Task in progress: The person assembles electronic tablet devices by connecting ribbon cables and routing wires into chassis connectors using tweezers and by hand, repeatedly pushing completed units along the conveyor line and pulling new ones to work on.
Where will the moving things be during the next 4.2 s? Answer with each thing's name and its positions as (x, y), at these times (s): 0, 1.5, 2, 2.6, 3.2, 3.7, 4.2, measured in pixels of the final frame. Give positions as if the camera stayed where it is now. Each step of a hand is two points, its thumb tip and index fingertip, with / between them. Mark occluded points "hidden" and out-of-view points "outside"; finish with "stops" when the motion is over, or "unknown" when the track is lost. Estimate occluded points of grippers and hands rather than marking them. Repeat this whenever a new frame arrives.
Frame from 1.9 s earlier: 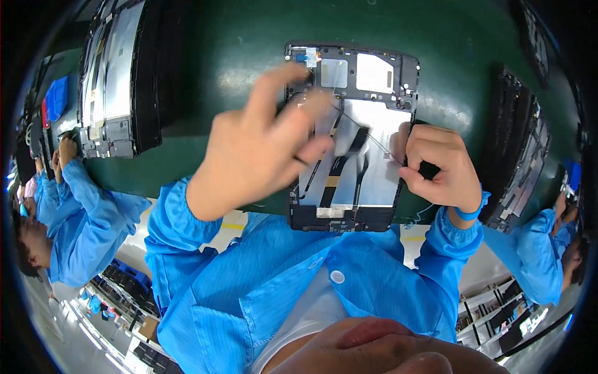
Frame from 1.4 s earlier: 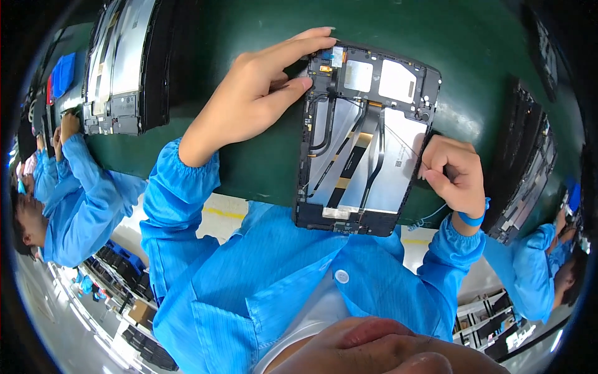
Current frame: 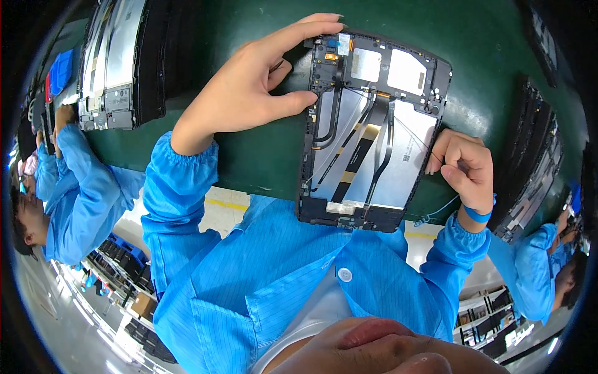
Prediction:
open tablet chassis with ribbon cables: (372, 133) (371, 132) (370, 134) (371, 138) (365, 147) (366, 148) (369, 149)
black tweezers: hidden hidden hidden (290, 56) (297, 68) (302, 68) hidden
thin black wire: (407, 129) (407, 129) (406, 134) (404, 142) (397, 152) (397, 150) (404, 143)
left hand: (301, 94)/(338, 32) (301, 93)/(335, 30) (303, 88)/(333, 37) (311, 89)/(336, 44) (310, 99)/(332, 58) (310, 95)/(334, 55) (319, 95)/(334, 51)
right hand: (441, 170)/(457, 174) (439, 171)/(453, 174) (439, 172)/(457, 175) (441, 177)/(457, 179) (433, 186)/(450, 188) (434, 181)/(451, 184) (442, 168)/(453, 176)

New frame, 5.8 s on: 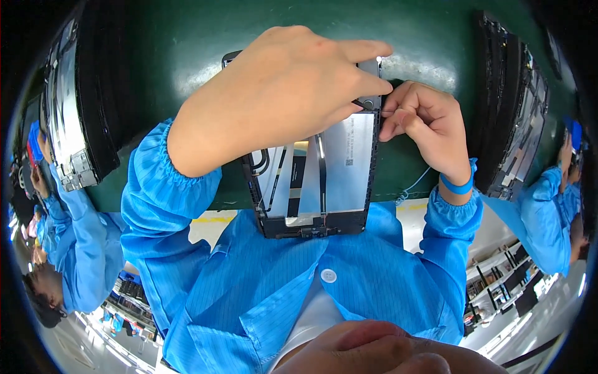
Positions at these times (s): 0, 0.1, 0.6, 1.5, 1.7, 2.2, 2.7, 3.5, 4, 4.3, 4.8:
open tablet chassis with ribbon cables: (308, 145) (308, 145) (308, 145) (309, 144) (309, 144) (308, 145) (308, 146) (309, 145) (310, 145) (310, 146) (306, 160)
black tweezers: (360, 102) (360, 102) (365, 100) (361, 96) (362, 96) (379, 102) (332, 98) (338, 92) (341, 91) (341, 91) (248, 97)
thin black wire: (377, 111) (377, 112) (377, 109) (378, 108) (378, 108) (390, 105) (364, 97) (362, 94) (366, 94) (367, 93) hidden
left hand: (339, 98)/(374, 87) (339, 98)/(375, 87) (341, 99)/(375, 85) (343, 95)/(381, 81) (344, 96)/(380, 81) (365, 101)/(382, 89) (331, 101)/(324, 95) (335, 104)/(330, 88) (338, 98)/(325, 93) (343, 100)/(329, 92) (272, 84)/(267, 56)
right hand: (397, 114)/(406, 123) (399, 114)/(407, 123) (397, 114)/(406, 122) (398, 112)/(405, 120) (399, 112)/(406, 119) (397, 101)/(402, 104) (374, 106)/(378, 94) (366, 105)/(369, 97) (366, 106)/(370, 95) (366, 102)/(372, 93) (381, 88)/(385, 70)

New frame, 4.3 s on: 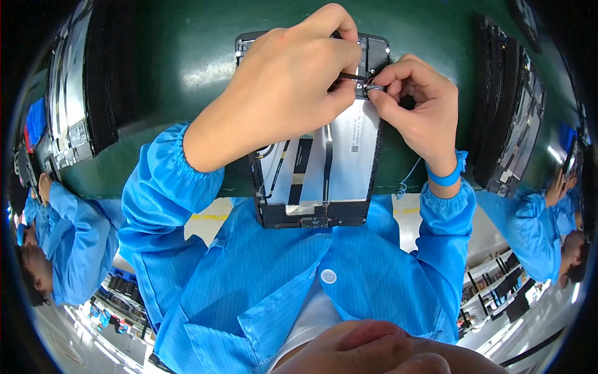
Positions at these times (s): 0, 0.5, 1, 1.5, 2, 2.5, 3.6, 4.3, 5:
open tablet chassis with ribbon cables: (314, 132) (313, 140) (292, 145) (292, 145) (319, 132) (335, 95) (328, 112) (323, 109) (329, 109)
open tablet chassis with ribbon cables: hidden hidden hidden hidden (571, 146) (515, 124) (520, 134) stops
black tweezers: (349, 77) (257, 76) (244, 115) (237, 143) hidden hidden (270, 117) (256, 127) (251, 127)
left hand: (351, 85)/(338, 77) (282, 66)/(282, 37) (231, 96)/(230, 82) (240, 114)/(245, 101) (293, 218)/(296, 184) (305, 186)/(312, 136) (282, 123)/(274, 109) (272, 132)/(254, 80) (271, 134)/(248, 98)
right hand: (370, 93)/(377, 85) (389, 75)/(393, 58) unknown

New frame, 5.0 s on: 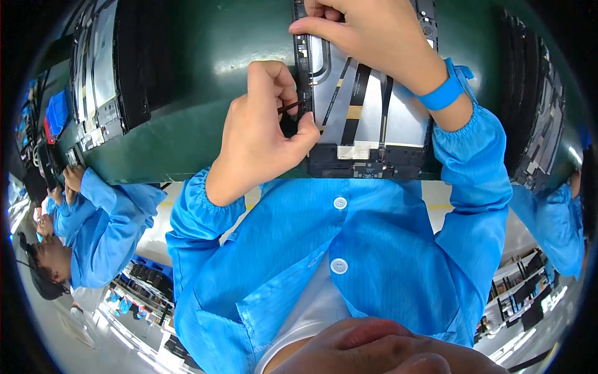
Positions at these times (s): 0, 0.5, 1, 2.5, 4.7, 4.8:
black tweezers: (288, 108) (281, 103) (282, 103) (280, 96) (266, 69) (267, 69)
left hand: (307, 116)/(285, 80) (302, 119)/(284, 83) (303, 119)/(285, 83) (298, 117)/(285, 80) (299, 80)/(284, 62) (299, 80)/(284, 63)

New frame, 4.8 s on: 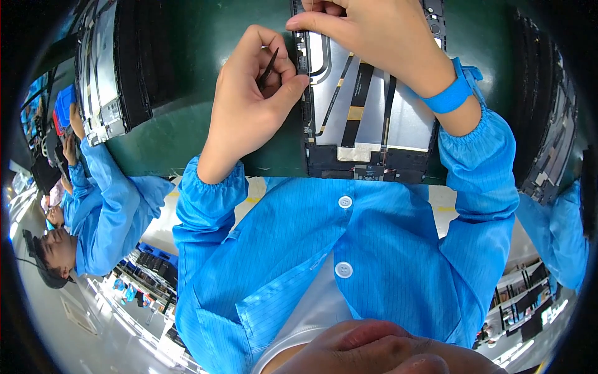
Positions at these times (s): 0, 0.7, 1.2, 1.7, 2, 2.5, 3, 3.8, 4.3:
black tweezers: (268, 67) (268, 72) (269, 72) (276, 68) (268, 77) (274, 72) (281, 63) (271, 46) (271, 25)
left hand: (301, 79)/(285, 61) (299, 80)/(282, 65) (300, 78)/(279, 63) (300, 80)/(282, 64) (300, 82)/(274, 65) (304, 84)/(281, 64) (305, 74)/(285, 57) (303, 62)/(278, 52) (313, 45)/(275, 33)

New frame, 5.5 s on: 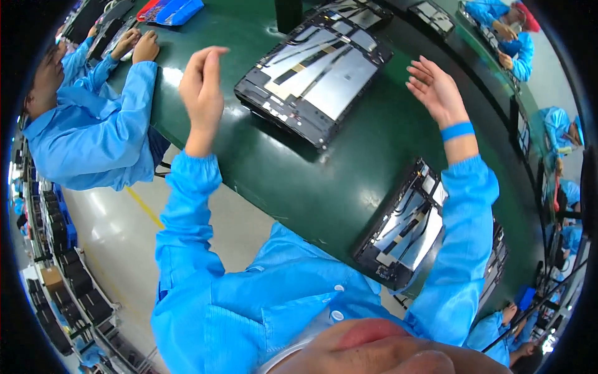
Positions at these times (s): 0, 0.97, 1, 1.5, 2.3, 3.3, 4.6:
open tablet chassis with ribbon cables: (360, 13) (385, 11) (386, 9) (453, 62) (496, 154) (497, 269) (489, 266)
black tweezers: hidden (258, 63) (255, 65) (248, 65) (246, 68) hidden hidden
left hand: (214, 58)/(223, 56) (245, 69)/(242, 69) (249, 67)/(246, 66) (250, 65)/(246, 63) (244, 69)/(241, 67) (184, 98)/(184, 96) (401, 190)/(409, 181)
right hand: (421, 58)/(411, 63) (388, 13)/(390, 20) (403, 15)/(406, 23) (482, 57)/(484, 53) (519, 167)/(523, 153) (496, 296)/(498, 287) (443, 217)/(445, 206)

